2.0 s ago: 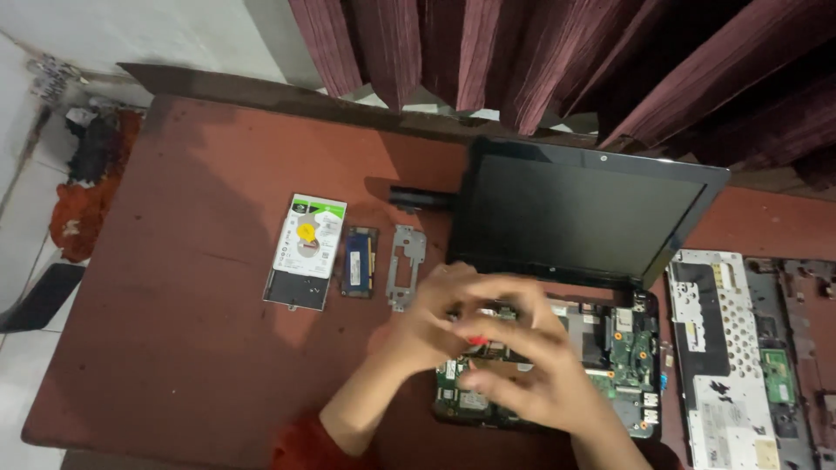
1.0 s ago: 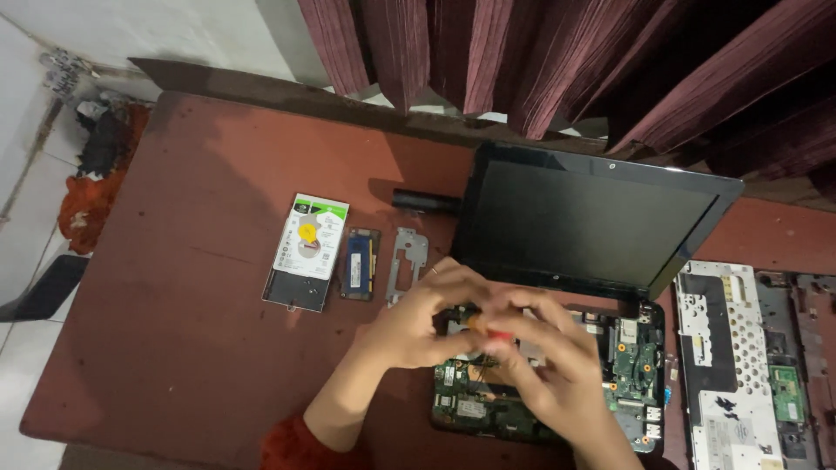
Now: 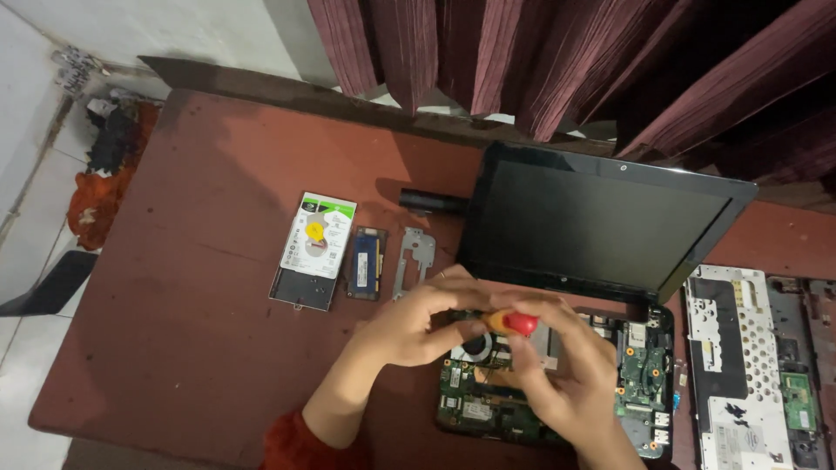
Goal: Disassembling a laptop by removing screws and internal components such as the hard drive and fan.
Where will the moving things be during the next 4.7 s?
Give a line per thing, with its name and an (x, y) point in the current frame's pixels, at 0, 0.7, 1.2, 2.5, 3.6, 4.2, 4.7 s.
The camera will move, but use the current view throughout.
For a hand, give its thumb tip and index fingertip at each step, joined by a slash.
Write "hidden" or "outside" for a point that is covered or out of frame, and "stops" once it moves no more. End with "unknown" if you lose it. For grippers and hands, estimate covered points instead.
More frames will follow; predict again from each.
orange screwdriver with red cap: (499, 322) (487, 332) (489, 329) (498, 324) (515, 333) (511, 334) (531, 337)
left hand: (486, 330)/(506, 310) (497, 354)/(480, 324) (500, 346)/(493, 323) (493, 331)/(500, 308) (502, 338)/(485, 314) (485, 348)/(468, 313) (466, 349)/(459, 320)
right hand: (512, 334)/(505, 305) (481, 363)/(489, 322) (490, 346)/(492, 315) (498, 354)/(496, 297) (513, 347)/(499, 291) (517, 350)/(500, 314) (548, 343)/(535, 326)

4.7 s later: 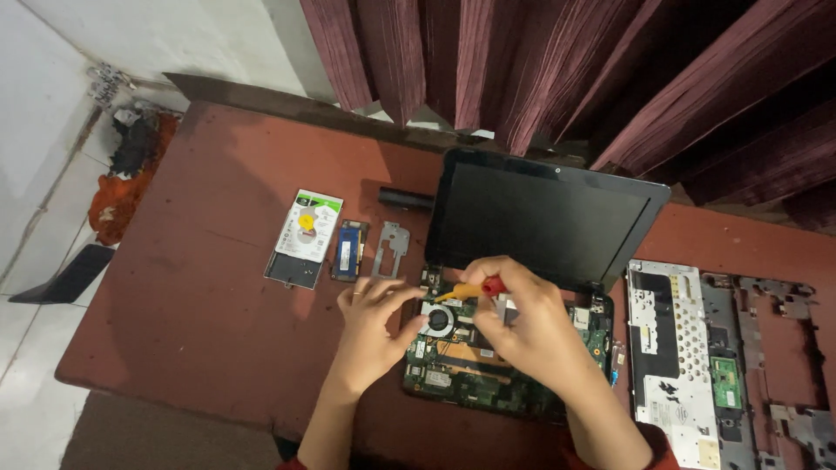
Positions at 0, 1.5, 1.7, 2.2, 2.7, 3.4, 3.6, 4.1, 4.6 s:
orange screwdriver with red cap: (465, 291) (704, 397) (636, 425) (625, 401) stops
small silver cooling fan: (438, 320) (438, 320) (438, 320) (438, 320) (433, 331) (448, 306) (436, 325) (352, 332) (342, 311)
left hand: (428, 318)/(424, 296) (354, 330)/(326, 318) (390, 335)/(368, 310) (431, 324)/(426, 300) (430, 345)/(419, 311) (429, 350)/(412, 302) (428, 356)/(403, 305) (353, 358)/(351, 334) (366, 358)/(350, 323)
right hand: (484, 302)/(471, 285) (703, 365)/(721, 358) (630, 378)/(642, 358) (548, 358)/(551, 328) (439, 339)/(443, 324) (458, 320)/(458, 304) (448, 341)/(441, 314) (405, 350)/(397, 329) (422, 360)/(414, 342)

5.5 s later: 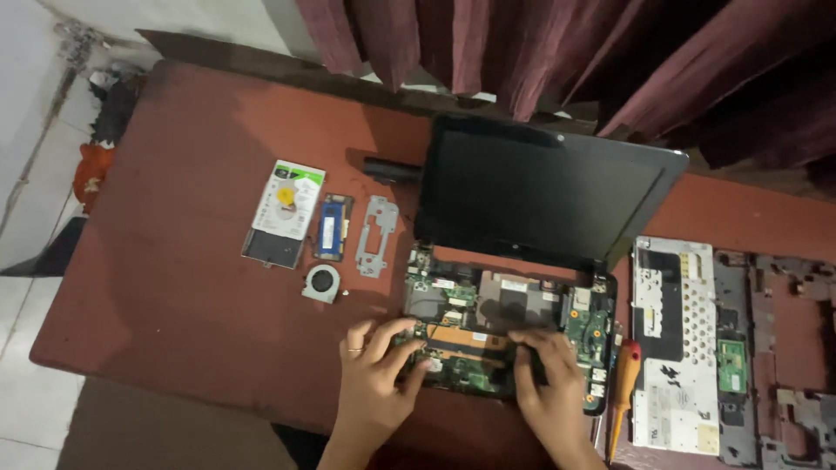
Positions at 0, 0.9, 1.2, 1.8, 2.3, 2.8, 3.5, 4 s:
left hand: (427, 359)/(422, 346) (455, 363)/(447, 365) (429, 354)/(427, 354) (398, 347)/(402, 335) (419, 347)/(409, 325) (443, 309)/(437, 300) (425, 308)/(419, 313) (418, 312)/(403, 324)
right hand: (524, 348)/(514, 337) (513, 352)/(504, 336) (491, 356)/(464, 316) (441, 322)/(424, 312) (449, 315)/(418, 274) (452, 306)/(435, 261) (437, 305)/(435, 300) (437, 308)/(427, 306)

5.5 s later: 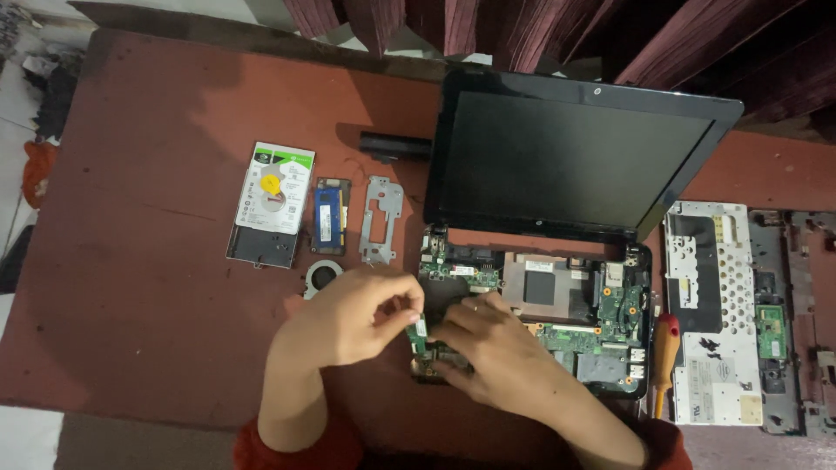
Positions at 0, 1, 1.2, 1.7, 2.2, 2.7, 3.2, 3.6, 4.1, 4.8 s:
small green circuit board with white label: (418, 332) (416, 328) (417, 325) (428, 325) (430, 333) (360, 338) (355, 339) (376, 304) (376, 284) (363, 284)
left hand: (416, 314)/(414, 320) (420, 303)/(423, 308) (420, 299)/(423, 304) (429, 309)/(430, 310) (430, 323)/(431, 316) (326, 342)/(324, 338) (370, 382)/(357, 355) (395, 352)/(382, 317) (377, 342)/(384, 297) (405, 380)/(426, 360)
right hand: (434, 368)/(432, 342) (424, 364)/(427, 352) (421, 366)/(426, 355) (431, 334)/(438, 323) (456, 311)/(480, 320) (453, 310)/(461, 316) (456, 312)/(466, 318) (464, 308)/(469, 309) (476, 303)/(482, 307) (571, 322)/(567, 319)

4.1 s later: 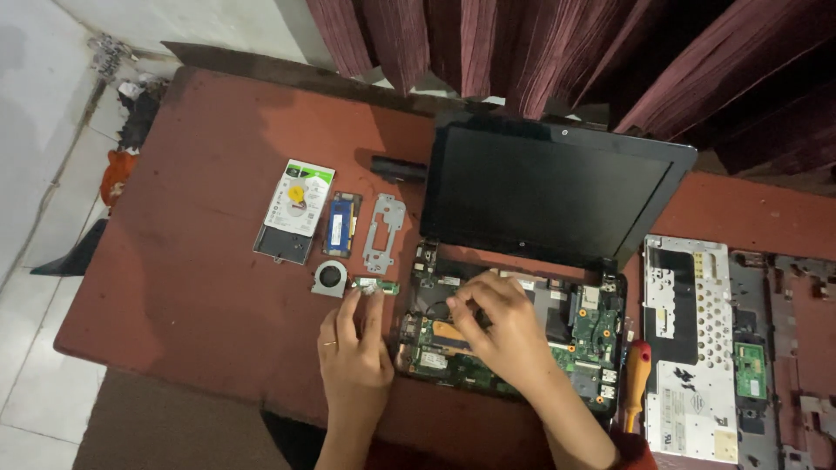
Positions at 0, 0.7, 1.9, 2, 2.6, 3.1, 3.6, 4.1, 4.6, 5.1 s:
orange screwdriver with red cap: (635, 390) (635, 390) (699, 396) (709, 400) (467, 375) (466, 379) (466, 378) (466, 357) (465, 367) (464, 366)
left hand: (368, 334)/(378, 294) (389, 371)/(410, 354) (436, 317)/(447, 306) (442, 331)/(455, 315) (436, 331)/(449, 313) (433, 329)/(444, 314) (432, 326)/(438, 316) (430, 326)/(449, 310) stops
right hand: (452, 302)/(459, 308) (533, 326)/(533, 325) (681, 411)/(722, 360) (685, 406)/(749, 359) (461, 398)/(484, 388) (461, 397)/(488, 393) (465, 405)/(473, 379) (457, 369)/(484, 357) (457, 371)/(487, 377) (454, 369)/(482, 384)

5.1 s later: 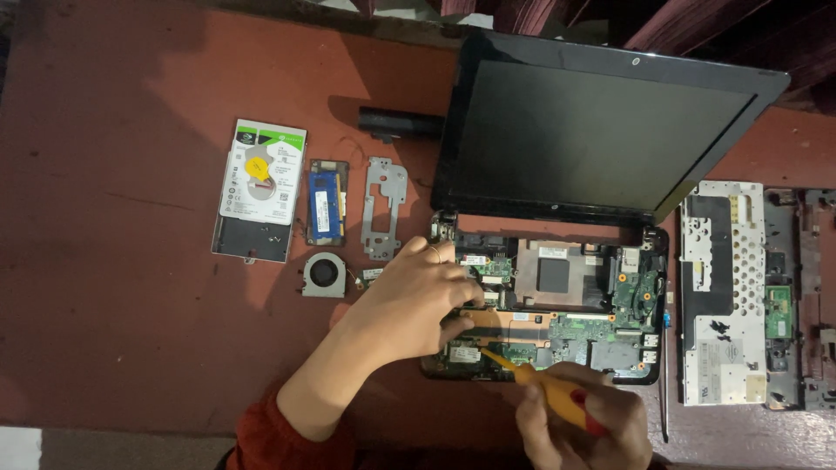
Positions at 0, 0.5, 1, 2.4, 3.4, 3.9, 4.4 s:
orange screwdriver with red cap: (539, 383) (533, 383) (537, 386) (516, 387) (523, 404) (518, 400) (528, 369)
left hand: (469, 324)/(477, 294) (471, 323)/(477, 296) (472, 322)/(475, 297) (474, 322)/(472, 306) (528, 419)/(526, 374) (533, 425)/(545, 389) (518, 391)/(544, 364)
right hand: (526, 387)/(570, 406) (524, 393)/(560, 389) (533, 389)/(563, 405) (508, 409)/(524, 384) (524, 441)/(493, 388) (525, 435)/(509, 410) (555, 393)/(533, 336)

